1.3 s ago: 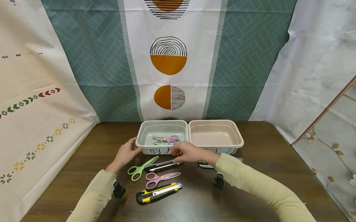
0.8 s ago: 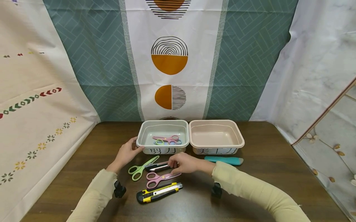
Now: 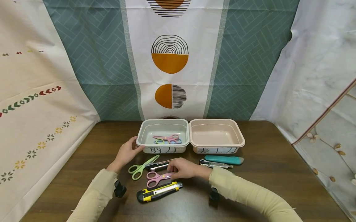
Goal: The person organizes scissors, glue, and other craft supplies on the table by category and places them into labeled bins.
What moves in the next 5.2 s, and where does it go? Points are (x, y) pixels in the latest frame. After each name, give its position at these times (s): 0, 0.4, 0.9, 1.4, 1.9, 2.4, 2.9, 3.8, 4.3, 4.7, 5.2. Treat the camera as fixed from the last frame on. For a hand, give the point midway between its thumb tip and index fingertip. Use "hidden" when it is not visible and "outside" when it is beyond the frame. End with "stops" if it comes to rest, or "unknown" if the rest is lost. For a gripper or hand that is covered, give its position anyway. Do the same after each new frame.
pink scissors: (162, 177) (163, 177) (162, 177) (163, 177) (162, 176) (163, 170) (164, 158) (165, 140) (164, 137) stops
right hand: (167, 176) (170, 176) (171, 177) (172, 177) (172, 175) (172, 168) (174, 157) (175, 141) (172, 137) stops

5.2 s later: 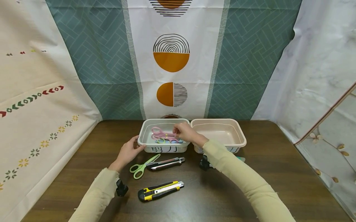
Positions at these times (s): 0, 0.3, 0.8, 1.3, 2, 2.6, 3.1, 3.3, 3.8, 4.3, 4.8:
black and silver utility knife: (166, 163) (166, 163) (166, 163) (166, 163) (166, 163) (166, 163) (166, 163) (166, 163) (166, 163) (166, 163) (156, 166)
right hand: (172, 135) (172, 136) (170, 135) (166, 136) (153, 148) (149, 158) (149, 159) (149, 159) (149, 159) (150, 161) (153, 163)

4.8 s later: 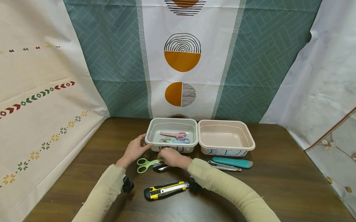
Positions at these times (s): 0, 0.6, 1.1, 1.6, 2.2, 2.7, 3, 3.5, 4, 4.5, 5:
light green scissors: (152, 163) (153, 164) (155, 163) (155, 162) (157, 162) (160, 160) (162, 155) (169, 141) (176, 130) stops
black and silver utility knife: (165, 166) (169, 167) (173, 166) stops
right hand: (159, 162) (160, 163) (162, 162) (163, 161) (165, 161) (168, 160) (170, 154) (177, 141) (184, 130) stops

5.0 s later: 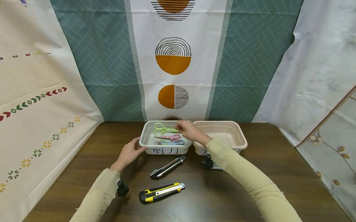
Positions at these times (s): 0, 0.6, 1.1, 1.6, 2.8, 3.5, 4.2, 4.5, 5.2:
light green scissors: (169, 130) (167, 133) (167, 143) stops
right hand: (175, 131) (174, 133) (172, 134) (174, 135) (178, 148) (175, 160) (172, 163) (172, 164) (173, 168)

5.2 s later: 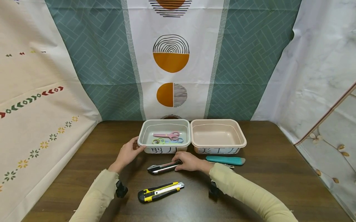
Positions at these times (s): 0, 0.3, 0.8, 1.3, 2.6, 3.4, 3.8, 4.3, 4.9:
black and silver utility knife: (166, 167) (166, 167) (169, 166) (171, 165) (192, 144) (210, 134) (214, 135) (215, 139) (215, 140)
right hand: (172, 167) (172, 167) (174, 166) (176, 165) (199, 144) (215, 134) (219, 134) (217, 137) (217, 138)

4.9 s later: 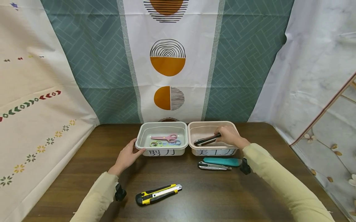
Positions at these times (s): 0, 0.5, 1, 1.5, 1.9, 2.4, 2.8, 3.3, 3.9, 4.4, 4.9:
right hand: (214, 139) (214, 140) (213, 137) (208, 136) (204, 139) (194, 148) (184, 157) (176, 166) (172, 178) (166, 190) (161, 195)

